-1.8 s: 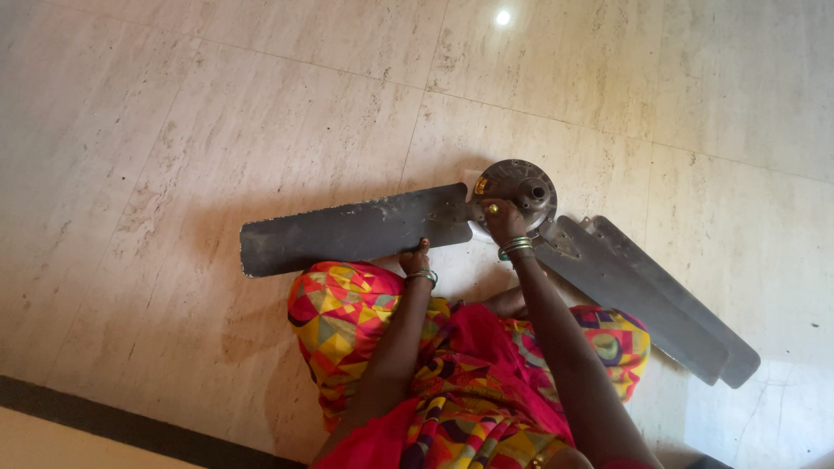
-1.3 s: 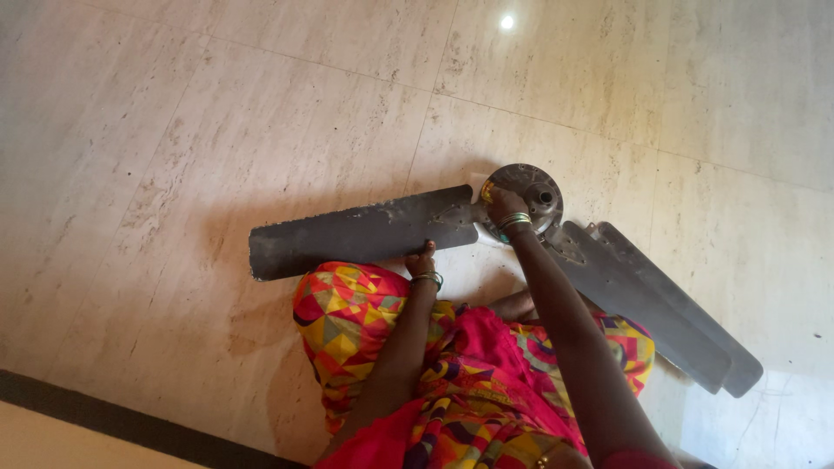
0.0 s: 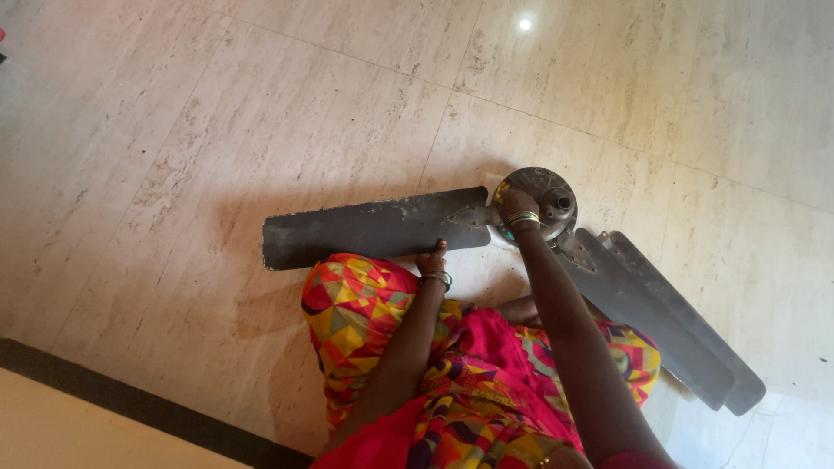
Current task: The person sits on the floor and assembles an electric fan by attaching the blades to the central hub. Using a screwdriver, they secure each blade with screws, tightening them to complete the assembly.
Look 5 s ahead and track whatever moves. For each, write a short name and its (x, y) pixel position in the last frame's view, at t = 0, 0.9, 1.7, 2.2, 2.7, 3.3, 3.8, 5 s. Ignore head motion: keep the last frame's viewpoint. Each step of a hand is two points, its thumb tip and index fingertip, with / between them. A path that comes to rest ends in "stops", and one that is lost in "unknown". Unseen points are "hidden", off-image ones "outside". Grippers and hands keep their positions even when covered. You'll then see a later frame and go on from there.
right hand: (502, 200)/(502, 197) (502, 199)/(504, 200) (499, 201)/(502, 203) (500, 202)/(502, 204) (497, 206)/(500, 203) (498, 205)/(500, 203) (496, 204)/(498, 199) (484, 263)/(480, 242)

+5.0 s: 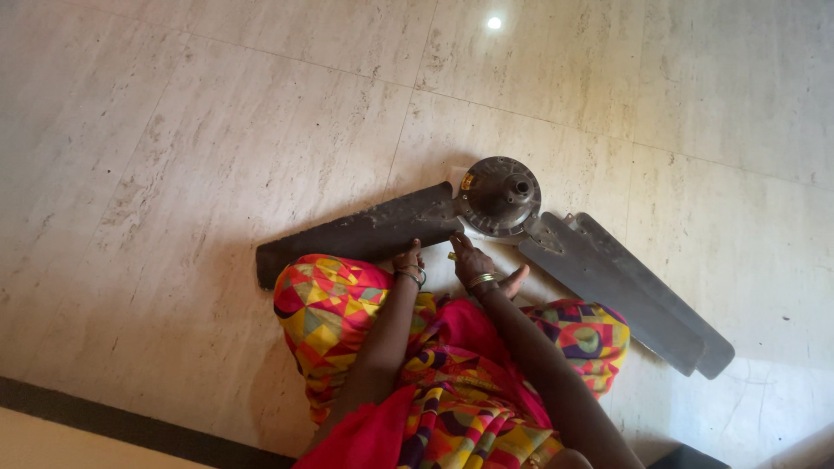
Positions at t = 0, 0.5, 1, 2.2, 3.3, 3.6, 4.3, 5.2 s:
left hand: (420, 232)/(417, 247) (434, 257)/(438, 249) (450, 250)/(455, 253) (381, 181)/(384, 179) (390, 198)/(381, 204) stops
right hand: (458, 259)/(452, 239) (459, 266)/(453, 243) (453, 266)/(451, 257) (488, 250)/(490, 244) (478, 217)/(477, 209) (475, 210)/(468, 202) (465, 208)/(464, 204) (463, 206)/(463, 201)

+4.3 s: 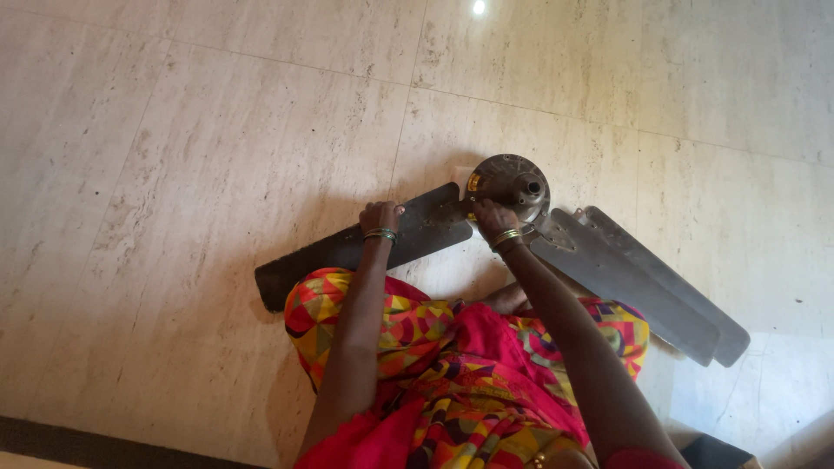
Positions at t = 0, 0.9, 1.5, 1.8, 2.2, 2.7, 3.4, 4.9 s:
right hand: (480, 214)/(478, 209) (477, 212)/(476, 206) (483, 204)/(482, 203) (483, 215)/(478, 210) (480, 217)/(482, 213) (479, 210)/(483, 211) (485, 217)/(483, 208) (477, 232)/(489, 228)

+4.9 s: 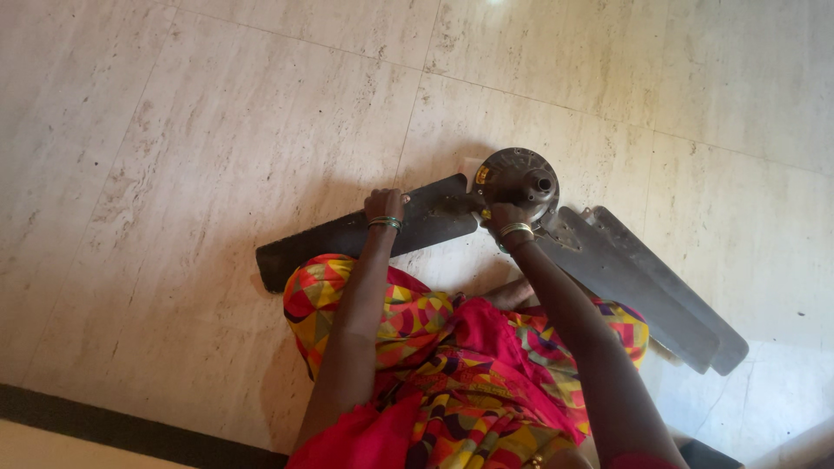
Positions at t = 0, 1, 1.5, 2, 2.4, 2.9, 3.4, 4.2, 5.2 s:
left hand: (407, 194)/(398, 199) (407, 196)/(397, 201) (408, 197)/(397, 202) (408, 196)/(398, 201) (405, 195)/(396, 200) (405, 193)/(395, 199) (406, 193)/(397, 197) (409, 196)/(398, 201) outside
right hand: (482, 222)/(494, 219) (487, 210)/(486, 203) (488, 213)/(484, 203) (486, 210)/(485, 204) (484, 209)/(485, 203) (485, 208)/(482, 199) (455, 287)/(470, 291) (517, 237)/(524, 234) (548, 188)/(557, 176)

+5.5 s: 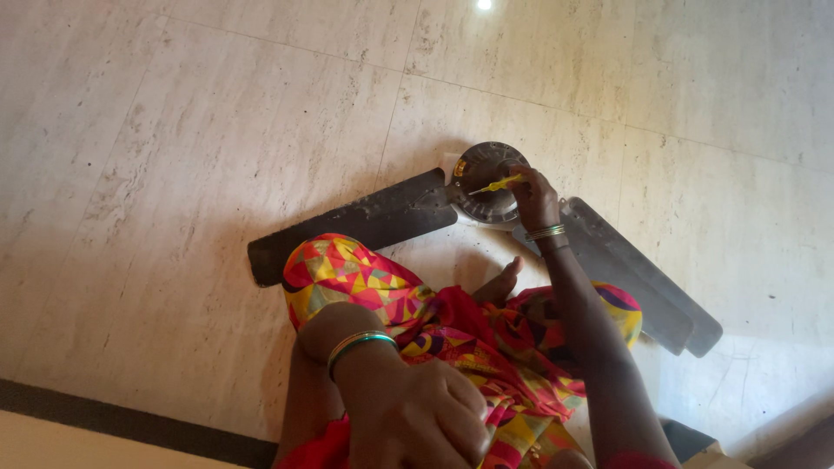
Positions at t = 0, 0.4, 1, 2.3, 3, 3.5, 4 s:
yellow-handled screwdriver: (498, 185) (484, 190) (481, 190) (468, 186) stops
left hand: outside/(408, 460) outside/(423, 467) (474, 188)/(485, 191) (467, 189)/(469, 178) stops
right hand: (511, 183)/(515, 167) (489, 193)/(490, 179) (484, 195)/(482, 184) (472, 189)/(469, 182) stops

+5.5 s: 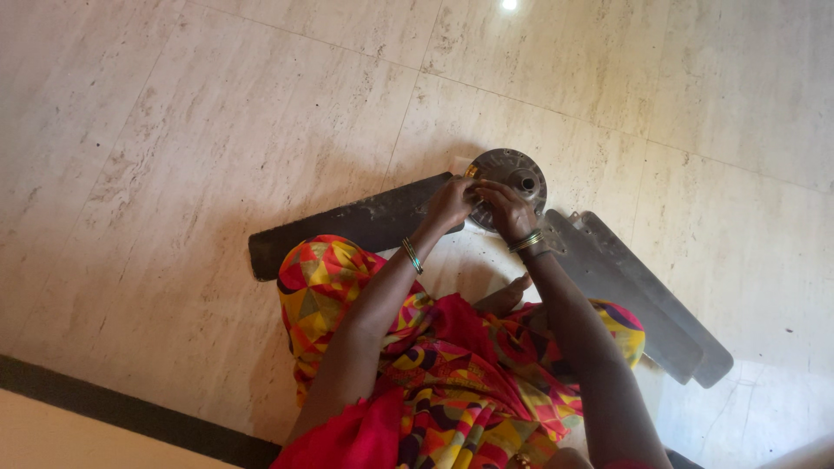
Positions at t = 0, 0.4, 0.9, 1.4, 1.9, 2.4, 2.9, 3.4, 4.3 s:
left hand: (479, 196)/(479, 183) (482, 206)/(479, 194) (479, 202)/(475, 191) (442, 205)/(443, 193) (414, 222)/(390, 181) stops
right hand: (485, 199)/(480, 191) (482, 198)/(485, 190) (480, 198)/(478, 187) (490, 197)/(489, 188) (479, 206)/(496, 205) (490, 209)/(478, 194) (490, 204)/(496, 202) (476, 203)/(492, 206) (493, 192)/(481, 182)

